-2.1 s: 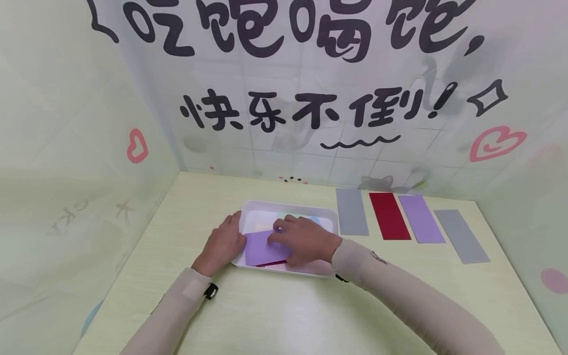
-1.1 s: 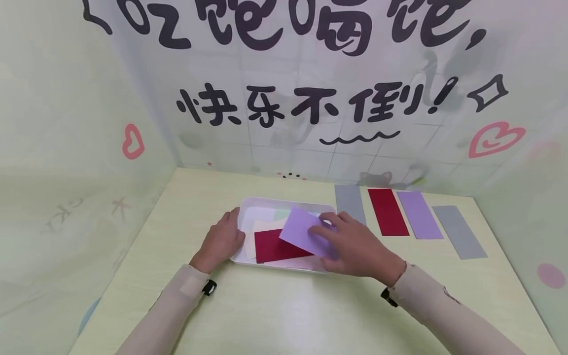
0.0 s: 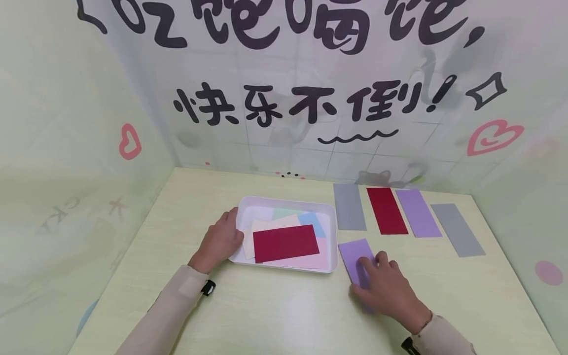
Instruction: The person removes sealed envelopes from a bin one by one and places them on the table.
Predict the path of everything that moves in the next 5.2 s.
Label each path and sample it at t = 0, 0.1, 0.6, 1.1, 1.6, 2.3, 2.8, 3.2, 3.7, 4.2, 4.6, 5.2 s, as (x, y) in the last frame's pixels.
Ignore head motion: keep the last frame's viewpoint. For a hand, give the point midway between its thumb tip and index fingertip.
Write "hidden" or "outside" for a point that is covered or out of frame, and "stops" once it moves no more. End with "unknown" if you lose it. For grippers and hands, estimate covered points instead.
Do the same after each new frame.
dark red envelope: (286, 244) (286, 244) (286, 244) (286, 244) (286, 244) (286, 247) (284, 245) (284, 241) (297, 228) (341, 236) (377, 251) (400, 271)
right hand: (349, 275) (347, 272) (344, 266) (333, 242) (299, 230) (273, 249) (271, 247) (271, 245) (284, 235) (324, 239) (356, 247) (381, 261)

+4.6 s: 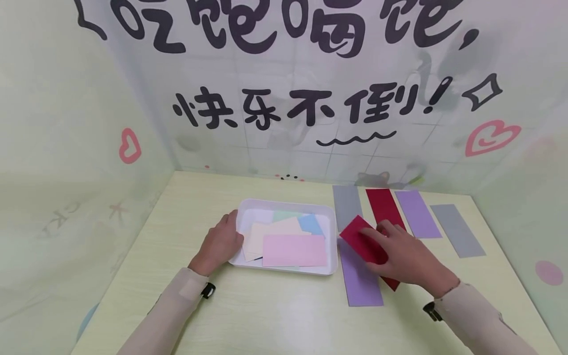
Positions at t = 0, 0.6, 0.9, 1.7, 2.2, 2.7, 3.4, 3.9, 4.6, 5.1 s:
dark red envelope: (375, 252) (399, 272) stops
right hand: (355, 249) (380, 262) (381, 263) (365, 242) (324, 224) (296, 221) (270, 243) (274, 254) (273, 251) (274, 243)

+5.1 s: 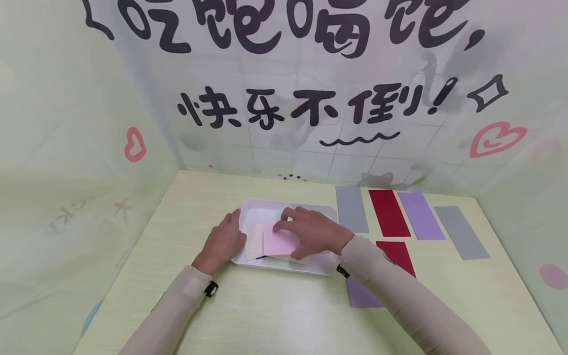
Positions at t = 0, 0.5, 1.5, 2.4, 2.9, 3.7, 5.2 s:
pink envelope: (296, 242) (312, 233) (395, 246) (444, 280) stops
cream envelope: (257, 242) (257, 242) (257, 242) (257, 242) (257, 242) (257, 242) (281, 244)
right hand: (276, 243) (293, 236) (371, 245) (422, 261) (420, 260) (353, 224) (264, 238)

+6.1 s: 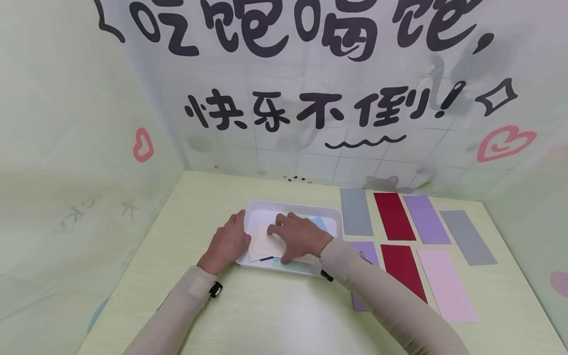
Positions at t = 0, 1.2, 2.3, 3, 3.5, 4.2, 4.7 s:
cream envelope: (285, 245) (320, 237) (453, 275) (506, 312) (503, 306) stops
left hand: (236, 222) (236, 221) (237, 221) (237, 222) (236, 221) (237, 221) (267, 228)
right hand: (269, 247) (307, 239) (433, 271) (485, 299) (477, 293) (441, 259) (364, 231)

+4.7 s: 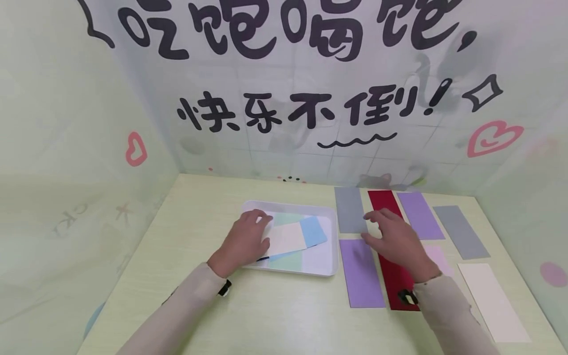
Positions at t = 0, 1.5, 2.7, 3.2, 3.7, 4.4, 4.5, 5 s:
cream envelope: (275, 241) (277, 229) (174, 218) (168, 222) stops
light blue envelope: (306, 235) (306, 235) (306, 235) (306, 235) (306, 235) (292, 235) stops
left hand: (261, 228) (278, 227) (178, 211) (174, 216) (222, 208) (289, 237) stops
right hand: (357, 228) (321, 236) stops

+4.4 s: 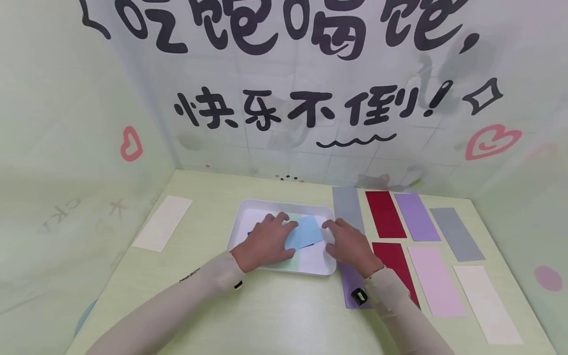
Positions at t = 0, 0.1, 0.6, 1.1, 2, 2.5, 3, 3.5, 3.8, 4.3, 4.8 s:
light blue envelope: (293, 236) (293, 235) (293, 235) (293, 232) (239, 209) (210, 215) (201, 225) stops
left hand: (287, 236) (289, 238) (286, 241) (285, 237) (230, 210) (205, 220) (197, 230) (202, 223) (227, 214) (280, 223) (293, 242)

